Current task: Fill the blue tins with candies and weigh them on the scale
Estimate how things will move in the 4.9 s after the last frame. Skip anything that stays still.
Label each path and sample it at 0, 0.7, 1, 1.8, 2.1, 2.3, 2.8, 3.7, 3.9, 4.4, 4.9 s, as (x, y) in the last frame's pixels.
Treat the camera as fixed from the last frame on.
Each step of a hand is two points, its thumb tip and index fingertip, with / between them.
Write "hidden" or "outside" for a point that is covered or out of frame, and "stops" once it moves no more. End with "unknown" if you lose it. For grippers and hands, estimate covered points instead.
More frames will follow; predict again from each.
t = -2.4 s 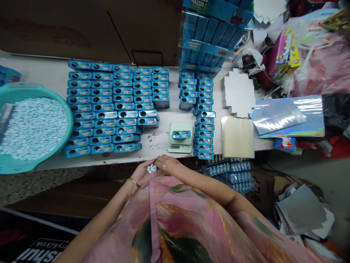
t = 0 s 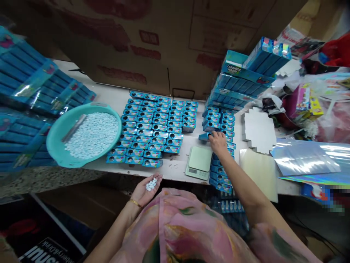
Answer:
blue candy tin: (205, 137) (201, 159) (201, 159) (201, 159) (189, 165) (192, 166) (198, 160) (202, 159) (201, 159) (190, 133) (189, 131)
handful of pale blue candies: (151, 184) (167, 183) (166, 188) (171, 179) (177, 170) (178, 169) (178, 168) (164, 175) (162, 177) (155, 177) (155, 179)
left hand: (155, 177)/(158, 172) (171, 172)/(178, 169) (170, 179)/(177, 177) (174, 170)/(177, 170) (179, 161)/(181, 164) (180, 160)/(182, 163) (181, 160)/(184, 161) (167, 168)/(170, 167) (165, 170)/(167, 168) (158, 170)/(160, 168) (158, 173)/(160, 170)
right hand: (208, 138)/(207, 139) (173, 185)/(170, 180) (171, 189)/(169, 185) (205, 164)/(202, 155) (197, 171)/(191, 161) (198, 171)/(193, 161) (201, 165)/(200, 156) (207, 162)/(205, 156) (203, 164)/(201, 154) (192, 137)/(192, 129) (212, 128)/(210, 129)

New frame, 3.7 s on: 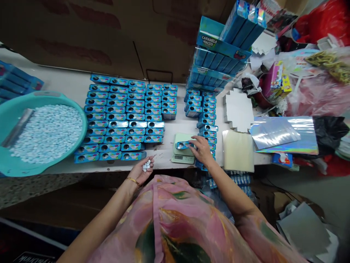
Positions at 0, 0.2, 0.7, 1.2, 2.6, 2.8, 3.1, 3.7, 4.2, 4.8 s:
blue candy tin: (185, 145) (184, 145) (171, 120) stops
blue candy tin: (194, 110) (194, 110) (194, 110) (191, 111) (185, 146) stops
handful of pale blue candies: (147, 166) (145, 168) (137, 170) (137, 172) (155, 180) (156, 177) (156, 176) (153, 178) (156, 176) (153, 174)
left hand: (150, 159)/(152, 157) (147, 161)/(150, 159) (139, 162)/(142, 160) (140, 165)/(142, 162) (159, 177)/(161, 171) (159, 174)/(165, 166) (159, 174)/(164, 164) (156, 169)/(160, 169) (159, 168)/(163, 166) (155, 167)/(162, 162)
right hand: (190, 147)/(188, 142) (187, 150)/(184, 140) (174, 124)/(173, 116) (194, 113)/(192, 114) (159, 178)/(158, 175) (174, 158)/(172, 158) (183, 145)/(180, 145) (159, 179)/(156, 176) (161, 176)/(159, 175) (194, 146)/(190, 145)

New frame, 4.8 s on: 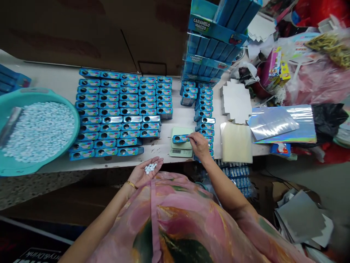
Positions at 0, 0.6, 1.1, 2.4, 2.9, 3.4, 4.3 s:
blue candy tin: (181, 139) (181, 139) (181, 139) (147, 141) stops
blue candy tin: (189, 96) (189, 96) (189, 96) (184, 107) (182, 139) (183, 139) (170, 146)
handful of pale blue candies: (150, 168) (148, 168) (148, 166) (137, 171) (146, 166) (146, 168) (159, 152)
left hand: (152, 161)/(159, 156) (149, 161)/(154, 155) (150, 161)/(155, 154) (138, 164)/(142, 158) (148, 160)/(153, 154) (147, 162)/(152, 155) (159, 142)/(162, 142)
right hand: (191, 139)/(186, 138) (190, 141)/(191, 130) (187, 141)/(184, 133) (188, 108)/(186, 108) (189, 138)/(188, 133) (194, 138)/(192, 133) (176, 153)/(170, 143)

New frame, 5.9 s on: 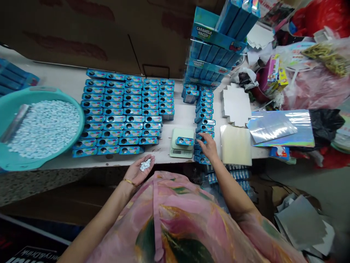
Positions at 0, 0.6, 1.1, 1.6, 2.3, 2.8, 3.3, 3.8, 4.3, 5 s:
blue candy tin: (185, 141) (185, 141) (173, 146) (177, 145) (179, 142) (180, 143) (181, 142) (185, 140) stops
handful of pale blue candies: (145, 165) (145, 164) (161, 150) (165, 150) (168, 148) (171, 149) (171, 147) (159, 153) (146, 164) (146, 166)
left hand: (145, 158)/(149, 155) (144, 158)/(149, 154) (162, 143)/(164, 141) (168, 143)/(171, 141) (173, 140)/(174, 139) (175, 141)/(176, 140) (176, 140)/(177, 139) (161, 146)/(163, 145) (146, 158)/(149, 155) (147, 161)/(150, 156)
right hand: (199, 140)/(198, 134) (187, 146)/(188, 134) (177, 152)/(172, 142) (174, 152)/(169, 146) (175, 151)/(170, 145) (175, 151)/(171, 146) (177, 149)/(172, 145) (188, 143)/(187, 136) (203, 142)/(201, 138) (190, 146)/(191, 134)

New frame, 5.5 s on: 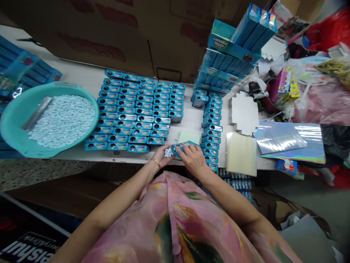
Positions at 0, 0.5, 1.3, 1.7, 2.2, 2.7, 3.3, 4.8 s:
blue candy tin: (183, 148) (183, 144) (190, 142) (190, 142) (190, 142) (189, 142) (153, 148) (155, 149)
blue candy tin: (201, 99) (201, 99) (201, 99) (201, 99) (201, 99) (201, 99) (201, 99) (189, 142)
handful of pale blue candies: (168, 152) (171, 149) (150, 166) (153, 165) (159, 171) (161, 166) (144, 169) (150, 164)
left hand: (170, 146)/(173, 145) (174, 140)/(178, 140) (151, 159)/(154, 157) (153, 160)/(156, 157) (163, 163)/(164, 163) (163, 160)/(167, 158) (144, 164)/(149, 159) (150, 158)/(155, 153)
right hand: (182, 153)/(177, 146) (178, 151)/(173, 146) (207, 148)/(207, 142) (206, 150)/(203, 148) (164, 173)/(163, 168) (187, 147)/(183, 144) (158, 154)/(156, 147) (178, 155)/(174, 149)

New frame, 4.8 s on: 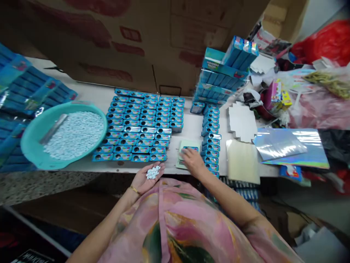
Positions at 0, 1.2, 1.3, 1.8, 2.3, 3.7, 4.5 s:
blue candy tin: (190, 150) (188, 150) (190, 152) (188, 150) (179, 148) (191, 153) (190, 156)
handful of pale blue candies: (153, 172) (151, 172) (136, 164) hidden hidden hidden hidden
small handful of pale blue candies: hidden hidden hidden hidden hidden (158, 163) (166, 164)
left hand: (153, 166)/(158, 162) (150, 164)/(152, 164) (132, 155)/(133, 154) (121, 146)/(130, 143) (170, 147)/(174, 147) (158, 158)/(162, 155) (169, 160)/(172, 156)
right hand: (179, 163)/(176, 157) (187, 158)/(186, 149) (192, 156)/(190, 146) (192, 154)/(192, 147) (172, 161)/(166, 157) (205, 152)/(204, 147) (190, 158)/(190, 149)

